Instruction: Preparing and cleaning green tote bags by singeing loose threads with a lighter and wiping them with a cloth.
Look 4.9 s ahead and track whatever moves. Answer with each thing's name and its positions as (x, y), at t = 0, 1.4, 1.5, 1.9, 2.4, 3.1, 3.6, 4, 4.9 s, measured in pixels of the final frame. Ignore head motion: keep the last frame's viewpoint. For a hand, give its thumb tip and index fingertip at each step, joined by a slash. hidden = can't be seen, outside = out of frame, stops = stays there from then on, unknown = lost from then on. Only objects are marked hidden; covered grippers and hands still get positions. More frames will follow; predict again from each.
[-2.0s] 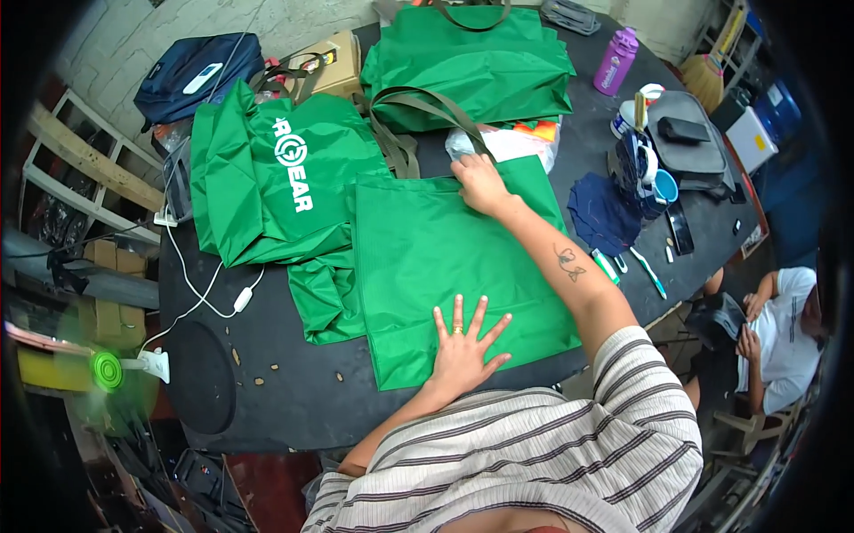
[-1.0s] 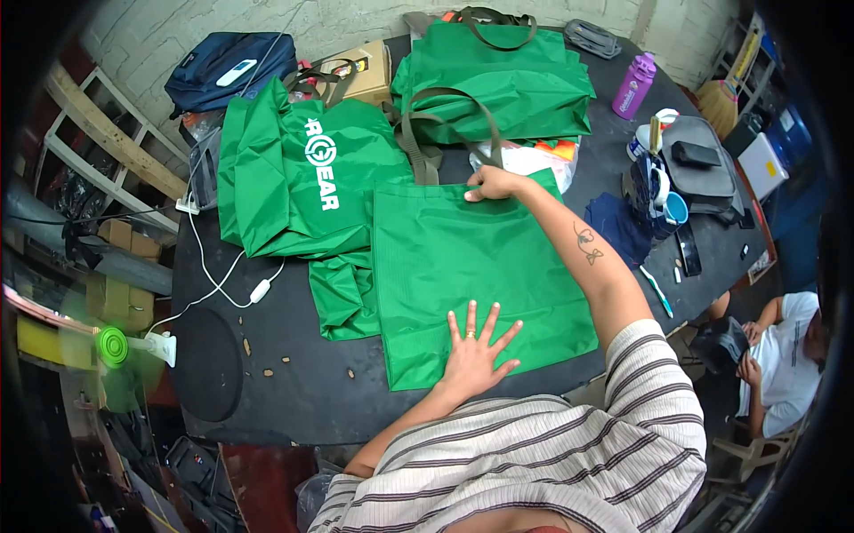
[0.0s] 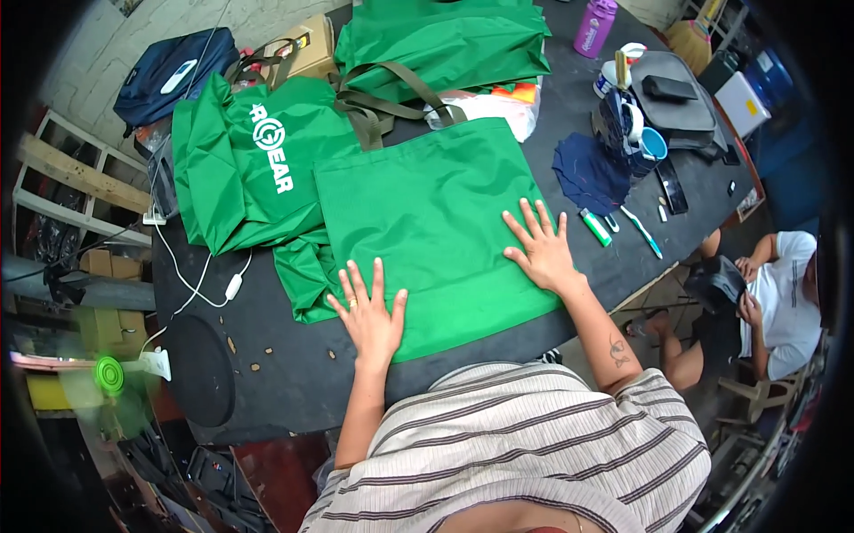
plain green tote bag: (434, 233) (452, 260) (455, 260) (452, 249) (444, 249) (505, 54) outside (434, 4) (434, 43)
left hand: (402, 292)/(376, 262) (355, 340)/(335, 333) (343, 335)/(322, 330) (355, 334)/(339, 327) (375, 338)/(351, 340) (122, 207)/(157, 190) unknown
right hand: (505, 252)/(507, 215) (566, 262)/(575, 239) (573, 251)/(584, 237) (575, 254)/(586, 250) (556, 265)/(576, 263) (703, 44)/(661, 48) unknown

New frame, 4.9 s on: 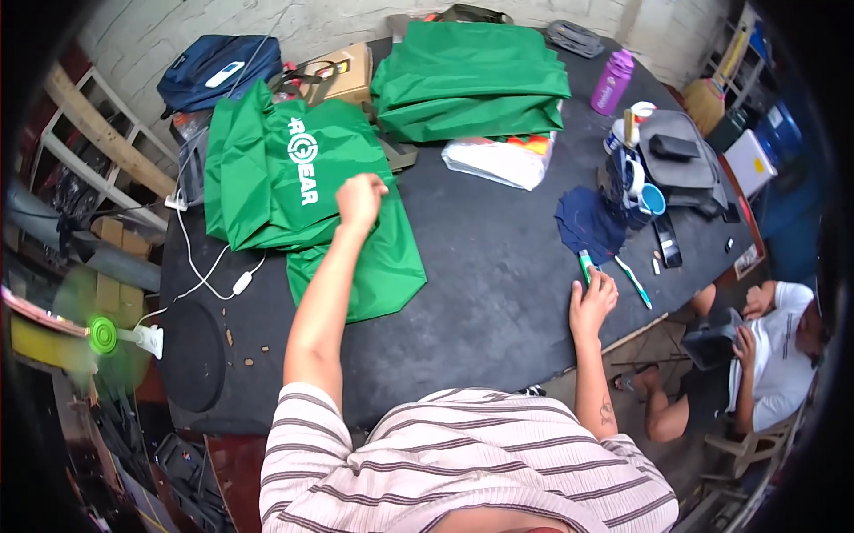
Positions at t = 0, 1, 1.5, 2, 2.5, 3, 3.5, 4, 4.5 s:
green tote bag with PROGEAR logo: (300, 171) (339, 252) stops
thread snips: hidden (589, 264) (468, 259) (471, 253) (465, 273) (460, 271) (487, 259) (468, 253) (480, 277)
left hand: (382, 190)/(380, 189) (426, 284)/(422, 265) (436, 276)/(435, 271) (445, 274)/(446, 268) (438, 269)/(440, 265) (441, 272)/(442, 268) (437, 267)/(439, 262) (449, 281)/(443, 273) (438, 275)/(438, 272)
right hand: (578, 285)/(593, 267) (595, 270)/(598, 258) (450, 275)/(450, 265) (453, 248)/(455, 253) (464, 287)/(461, 257) (461, 282)/(458, 260) (473, 259)/(474, 250) (455, 265)/(460, 256) (463, 275)/(468, 270)

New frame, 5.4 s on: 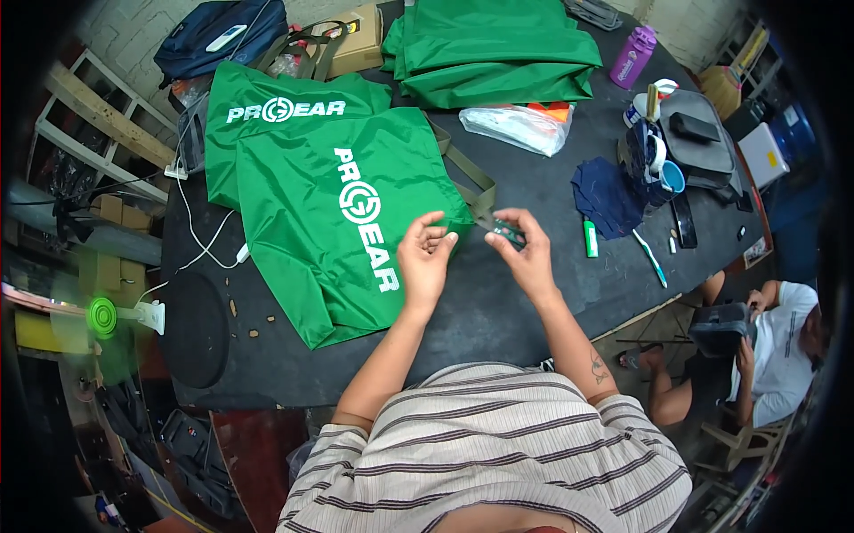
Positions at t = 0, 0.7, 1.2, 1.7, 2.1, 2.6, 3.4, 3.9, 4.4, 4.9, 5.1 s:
green tote bag with PROGEAR logo: (355, 224) (360, 224) (359, 224) (362, 216) (362, 216) (360, 216) (355, 208) stops
thread snips: (504, 232) (522, 228) (496, 230) (517, 241) (534, 246) stops
green lighter: (590, 239) (590, 239) (590, 239) (590, 239) (582, 227) (487, 205) (459, 242) (480, 238) (480, 244) (460, 246) (460, 244)
left hand: (454, 234)/(442, 215) (447, 248)/(439, 228) (446, 267)/(451, 244) (450, 242)/(456, 226) (464, 258)/(462, 238) (464, 246)/(474, 246) (428, 207)/(452, 200) (442, 205)/(454, 199) (424, 200)/(448, 201) (423, 200)/(455, 205) (428, 202)/(457, 208)
right hand: (488, 236)/(498, 218) (500, 229)/(511, 223) (492, 241)/(488, 223) (520, 240)/(529, 226) (571, 232)/(586, 223) (463, 217)/(476, 211) (444, 240)/(457, 232) (453, 234)/(458, 234) (452, 242)/(461, 241) (444, 240)/(452, 227) (448, 241)/(454, 228)

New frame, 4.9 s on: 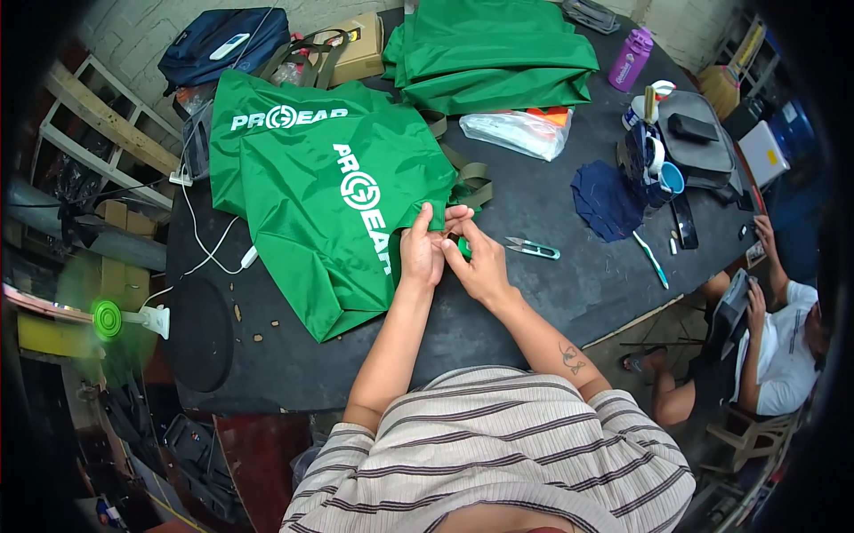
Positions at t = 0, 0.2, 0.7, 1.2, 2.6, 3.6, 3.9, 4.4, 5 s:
green lighter: (460, 245) (461, 244) (461, 244) (464, 242) (462, 257) (453, 232) (479, 228) (457, 246) (460, 254)
left hand: (424, 204)/(455, 208) (429, 205)/(457, 211) (429, 205)/(456, 212) (432, 204)/(459, 211) (445, 215)/(423, 217) (444, 230)/(429, 198) (447, 228)/(447, 221) (425, 236)/(447, 219) (427, 238)/(450, 224)
right hand: (445, 243)/(452, 230) (449, 244)/(455, 231) (450, 245)/(456, 230) (453, 242)/(459, 229) (465, 257)/(457, 244) (444, 231)/(457, 220) (461, 219)/(474, 216) (447, 248)/(462, 236) (451, 253)/(464, 243)

